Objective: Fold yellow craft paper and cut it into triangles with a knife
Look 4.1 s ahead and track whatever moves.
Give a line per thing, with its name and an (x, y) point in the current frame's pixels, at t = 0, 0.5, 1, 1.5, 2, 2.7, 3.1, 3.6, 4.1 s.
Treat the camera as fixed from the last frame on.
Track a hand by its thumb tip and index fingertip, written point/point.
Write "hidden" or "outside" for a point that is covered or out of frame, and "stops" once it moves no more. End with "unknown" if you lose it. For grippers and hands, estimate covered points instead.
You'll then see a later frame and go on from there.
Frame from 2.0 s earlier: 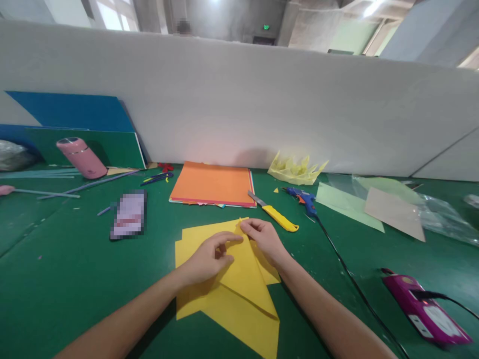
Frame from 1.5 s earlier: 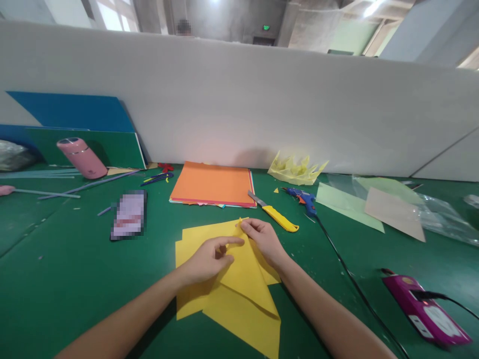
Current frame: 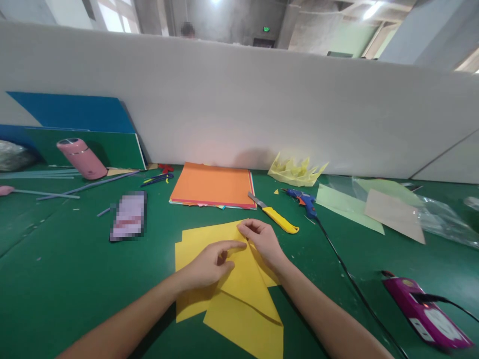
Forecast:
folded yellow paper sheet: (248, 288) (248, 286) (231, 267) (226, 271) (226, 273) (224, 272) (223, 273) (223, 272) (225, 269)
left hand: (231, 263)/(244, 248) (230, 261)/(242, 245) (218, 241)/(223, 230) (216, 256)/(218, 241) (211, 285)/(222, 233) (220, 253)/(219, 238) (215, 255)/(215, 239) (217, 255)/(219, 232) (217, 256)/(214, 237)
right hand: (238, 227)/(240, 229) (240, 224)/(238, 224) (233, 241)/(223, 238) (222, 256)/(217, 250) (222, 261)/(213, 251) (221, 260)/(213, 252) (222, 266)/(226, 250) (222, 270)/(227, 245) (238, 273)/(249, 272)

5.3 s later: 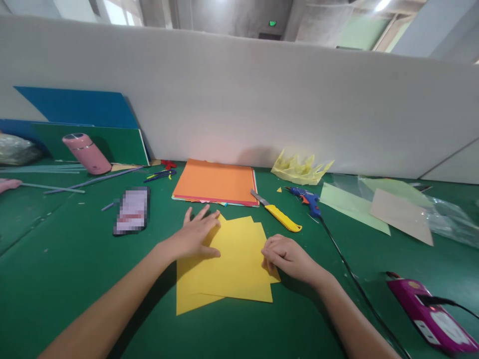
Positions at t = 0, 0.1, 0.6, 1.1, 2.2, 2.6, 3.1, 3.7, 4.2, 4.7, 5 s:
folded yellow paper sheet: (227, 265) (228, 265) (227, 264) (227, 265) (220, 252) (224, 258) (225, 258) (225, 258) (225, 251) (226, 257) (230, 255)
left hand: (221, 257)/(221, 233) (234, 268)/(239, 244) (237, 252)/(239, 229) (216, 224)/(229, 215) (220, 233)/(219, 230) (217, 233)/(223, 235) (220, 233)/(225, 241) (223, 234)/(229, 238) (218, 240)/(223, 247) stops
right hand: (262, 249)/(271, 276) (261, 251)/(270, 275) (260, 253)/(275, 275) (257, 251)/(270, 272) (255, 255)/(244, 237) (241, 293)/(229, 258) (247, 297)/(232, 248) (245, 282)/(234, 254) (242, 257)/(240, 251) (257, 248)/(239, 249) (258, 255)/(241, 261)

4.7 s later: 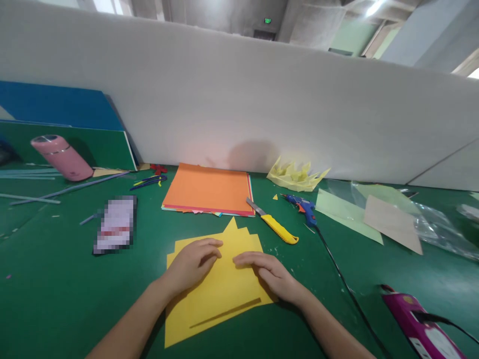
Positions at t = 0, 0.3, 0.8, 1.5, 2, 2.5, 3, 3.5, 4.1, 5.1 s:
folded yellow paper sheet: (222, 276) (225, 274) (225, 272) (223, 275) (223, 261) (225, 257) stops
left hand: (213, 255)/(220, 260) (216, 256)/(218, 260) (220, 260)/(222, 264) (219, 260)/(221, 265) (213, 241)/(222, 250) (215, 267)/(226, 243) (211, 267)/(224, 265) (212, 262)/(224, 262) (217, 271)/(225, 268) (216, 276)/(227, 268)
right hand: (255, 266)/(235, 267) (255, 273)/(238, 282) (249, 277)/(238, 287) (249, 280)/(240, 288) (242, 260)/(243, 267) (241, 255)/(249, 266) (245, 256)/(240, 257) (240, 280)/(229, 273) (241, 282)/(231, 274) (241, 281)/(231, 269)

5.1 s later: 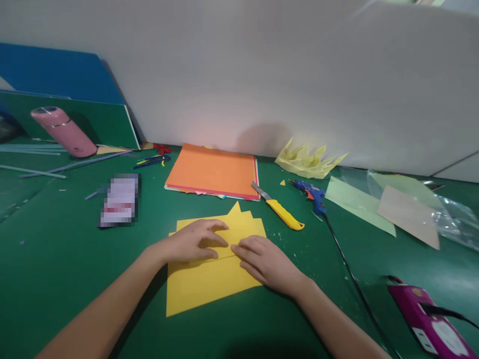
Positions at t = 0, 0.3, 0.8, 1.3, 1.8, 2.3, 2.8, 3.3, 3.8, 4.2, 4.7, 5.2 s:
left hand: (216, 255)/(226, 249) (217, 252)/(225, 250) (214, 252)/(226, 251) (211, 245)/(226, 251) (209, 247)/(223, 253) (211, 242)/(221, 254) (213, 244)/(224, 248) (208, 246)/(224, 247) (209, 247)/(224, 248) (210, 247)/(228, 243) (216, 261)/(225, 255) (215, 261)/(224, 254)
right hand: (240, 262)/(231, 250) (242, 263)/(232, 249) (243, 262)/(234, 252) (236, 268)/(225, 258) (217, 274)/(206, 263) (209, 274)/(199, 264) (207, 276)/(191, 266) (230, 267)/(219, 263) (265, 254)/(256, 258) (241, 265)/(231, 243) (240, 266)/(230, 255) (230, 269)/(225, 265)

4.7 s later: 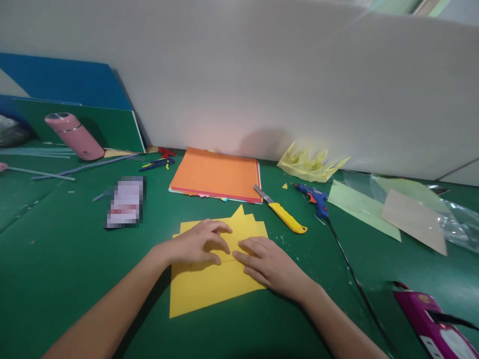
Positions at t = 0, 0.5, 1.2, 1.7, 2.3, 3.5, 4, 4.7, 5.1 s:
yellow utility knife: (281, 210) (281, 210) (281, 210) (281, 210) (281, 210) (271, 239) (274, 238) (273, 238) (275, 241)
left hand: (219, 262)/(228, 257) (219, 262)/(228, 256) (219, 262)/(229, 259) (215, 241)/(228, 255) (220, 262)/(228, 257) (217, 260)/(223, 253) (220, 260)/(235, 250) (213, 236)/(231, 239) (217, 234)/(229, 241)
right hand: (243, 268)/(233, 257) (234, 271)/(228, 266) (260, 258)/(263, 271) (227, 277)/(219, 268) (240, 266)/(232, 266) (297, 240)/(281, 237) (271, 242)/(257, 236) (272, 240)/(253, 242) (274, 244)/(255, 245)

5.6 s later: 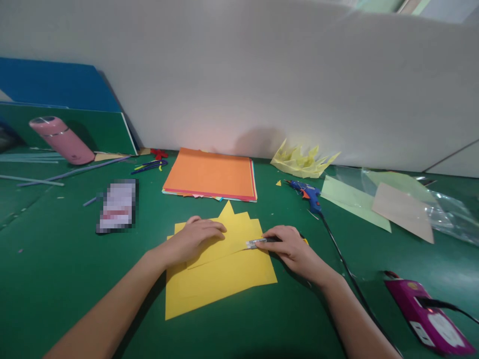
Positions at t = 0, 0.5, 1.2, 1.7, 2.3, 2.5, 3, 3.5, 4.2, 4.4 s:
yellow utility knife: (270, 241) (269, 244) (266, 247) (263, 249) (256, 251) (255, 253) (250, 255) (248, 257) (237, 260) (234, 262)
right hand: (270, 244)/(253, 245) (267, 247)/(250, 246) (263, 251)/(247, 250) (260, 253)/(244, 253) (255, 255)/(241, 255) (253, 257)/(240, 256) (250, 258)/(236, 257) (245, 260)/(231, 258) (234, 267)/(222, 262) (231, 269)/(219, 263)

